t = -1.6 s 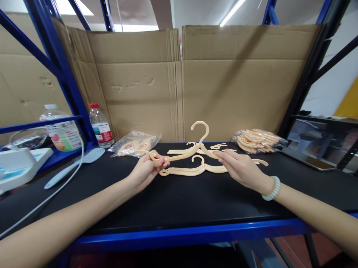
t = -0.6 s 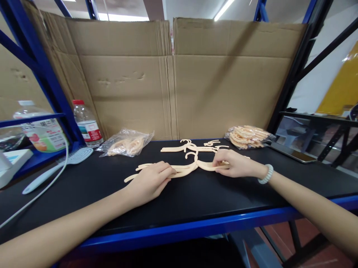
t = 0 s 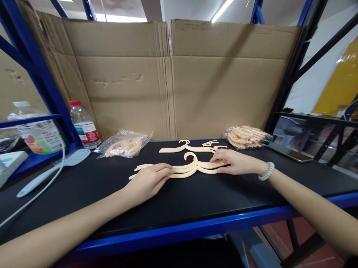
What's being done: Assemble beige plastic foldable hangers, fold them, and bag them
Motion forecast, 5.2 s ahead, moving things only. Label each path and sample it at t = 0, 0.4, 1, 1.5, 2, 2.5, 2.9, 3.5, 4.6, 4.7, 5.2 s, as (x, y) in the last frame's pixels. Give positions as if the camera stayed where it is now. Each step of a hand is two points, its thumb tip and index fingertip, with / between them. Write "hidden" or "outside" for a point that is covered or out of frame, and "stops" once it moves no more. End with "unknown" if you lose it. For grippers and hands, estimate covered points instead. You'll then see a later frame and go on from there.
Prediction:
small beige hanger end piece: (208, 145) (208, 145) (208, 145) (208, 145) (208, 145) (208, 145) (208, 145) (208, 144) (166, 159) (161, 161) (160, 158)
left hand: (168, 177)/(177, 175) (168, 173)/(176, 171) (168, 175)/(176, 168) (168, 174)/(175, 168) (169, 175)/(176, 171) (170, 184)/(181, 184) (172, 184)/(181, 186) (172, 184)/(180, 187) (174, 172)/(179, 167) (174, 168)/(176, 170) (173, 164)/(172, 169)
right hand: (217, 170)/(212, 165) (213, 165)/(208, 162) (223, 145)/(225, 159) (230, 144)/(224, 152) (228, 139)/(222, 144) (210, 141)/(204, 140) (209, 144)/(204, 144) (209, 143)/(207, 145) (179, 164)/(181, 162) (175, 171)/(178, 168) (175, 162)/(177, 163)

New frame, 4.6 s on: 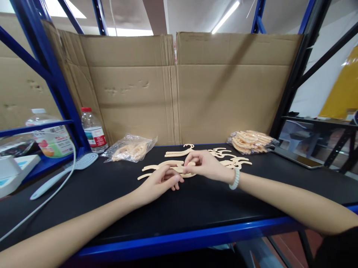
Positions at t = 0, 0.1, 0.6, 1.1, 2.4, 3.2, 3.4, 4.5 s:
beige foldable hanger: (191, 150) (191, 150) (191, 150) (191, 151) (205, 151) (201, 154) (198, 152) (199, 157)
small beige hanger end piece: (175, 165) (170, 166) (169, 163) (157, 156) (153, 160) (152, 161) (150, 161) (148, 176)
left hand: (180, 177)/(184, 171) (180, 173)/(181, 174) (179, 169)/(177, 174) (168, 158)/(163, 164) (166, 167)/(162, 167) (165, 171)/(157, 169) (164, 171)/(156, 168) (174, 187)/(181, 186)
right hand: (185, 169)/(187, 167) (181, 176)/(184, 173) (181, 167)/(182, 168) (207, 155)/(207, 156) (221, 156)/(219, 156) (221, 161)/(217, 161) (220, 162)/(216, 163) (221, 166)/(220, 166)

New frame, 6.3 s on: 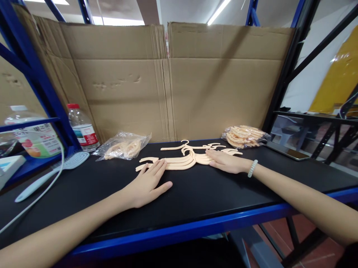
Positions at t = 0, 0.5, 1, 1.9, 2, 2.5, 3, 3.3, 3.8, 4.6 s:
beige foldable hanger: (185, 145) (185, 145) (185, 145) (185, 145) (185, 145) (185, 145) (185, 145) (186, 146) (187, 129) (199, 146)
small beige hanger end piece: (213, 145) (213, 145) (211, 143) (196, 137) (190, 138) (157, 160) (155, 158) (153, 156) (142, 158) (146, 157)
left hand: (171, 184)/(169, 164) (172, 186)/(175, 164) (173, 191)/(185, 182) (174, 189)/(185, 177) (175, 187)/(185, 175) (171, 168)/(167, 172) (169, 166)/(165, 168) (168, 167)/(167, 167) (162, 162)/(159, 162) (161, 165)/(156, 166)
right hand: (210, 164)/(205, 153) (212, 157)/(206, 149) (210, 142)/(205, 142) (198, 133)/(195, 134) (195, 134)/(192, 133) (172, 168)/(172, 170) (209, 137)/(207, 144) (202, 148)/(199, 148) (204, 138)/(202, 136) (213, 152)/(211, 153)

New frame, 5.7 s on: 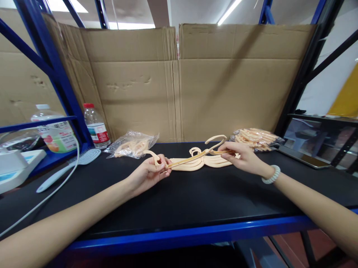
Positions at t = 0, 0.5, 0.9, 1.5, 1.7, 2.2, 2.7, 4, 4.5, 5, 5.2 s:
beige foldable hanger: (200, 156) (200, 156) (200, 156) (200, 156) (200, 156) (200, 156) (200, 156) (195, 145) stops
beige foldable hanger: (202, 159) (202, 159) (202, 159) (202, 159) (202, 159) (202, 159) (202, 159) (196, 147) stops
beige foldable hanger: (204, 163) (204, 163) (204, 163) (204, 163) (204, 163) (204, 163) (204, 163) (197, 150) stops
beige foldable hanger: (207, 151) (204, 153) (199, 147) (203, 138) (204, 137) (204, 159) (206, 163) (198, 152) stops
left hand: (167, 166)/(163, 167) (167, 168)/(159, 166) (164, 163)/(157, 161) (164, 158)/(164, 156) (171, 163)/(170, 166) (171, 175)/(177, 180) (176, 181)/(181, 182) (180, 165)/(177, 151) (175, 162)/(178, 153) (173, 158)/(174, 155) (171, 160)/(175, 157)
right hand: (222, 155)/(220, 156) (220, 158)/(217, 159) (218, 158)/(212, 157) (219, 152)/(215, 152) (219, 151)/(217, 152) (223, 164)/(222, 167) (223, 169)/(224, 172) (203, 153)/(203, 145) (204, 154)/(204, 144) (211, 153)/(205, 147) (210, 162)/(199, 156)

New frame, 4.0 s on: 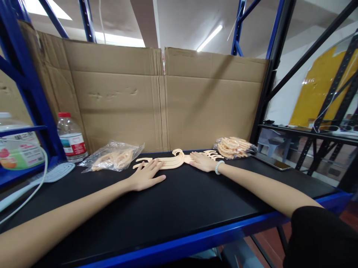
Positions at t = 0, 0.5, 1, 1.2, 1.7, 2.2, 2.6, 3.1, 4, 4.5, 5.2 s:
beige foldable hanger: (184, 162) (184, 161) (184, 162) (184, 162) (184, 162) (184, 162) (184, 162) (184, 164) (188, 149) (183, 155) (180, 161)
left hand: (166, 176)/(163, 162) (161, 173)/(164, 163) (158, 169)/(160, 166) (157, 171)/(161, 168) (156, 172)/(160, 168) (155, 170)/(159, 164) (154, 173)/(159, 174) (158, 182)/(160, 185) (158, 176)/(154, 164) (151, 168)/(147, 163) (155, 171)/(156, 167)
right hand: (189, 162)/(190, 154) (189, 163)/(190, 153) (196, 162)/(190, 157) (194, 171)/(185, 166) (188, 210)/(174, 177) outside/(177, 265) (209, 159)/(204, 158) (203, 164)/(205, 167) (207, 160)/(207, 159) (207, 166)/(204, 166) (206, 165)/(200, 163)

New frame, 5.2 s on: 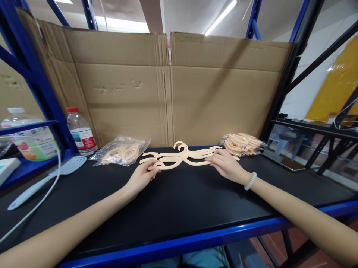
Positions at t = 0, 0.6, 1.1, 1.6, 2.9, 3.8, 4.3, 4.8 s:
beige foldable hanger: (185, 158) (184, 159) (186, 154) (185, 154) (184, 184) (184, 185) (186, 179) (185, 180)
small beige hanger end piece: (150, 161) (150, 160) (150, 160) (150, 160) (172, 166) hidden hidden hidden
left hand: (161, 168)/(161, 163) (160, 169)/(161, 166) (165, 167)/(162, 167) (166, 166)/(164, 166) (175, 173)/(176, 166) (178, 175)/(177, 165) (177, 185)/(180, 171) (176, 186)/(181, 174)
right hand: (212, 163)/(206, 161) (213, 160)/(207, 159) (208, 163)/(205, 154) (205, 160)/(199, 155) (192, 184)/(182, 175) (192, 189)/(183, 182) (191, 187)/(183, 170) (192, 195)/(185, 172)

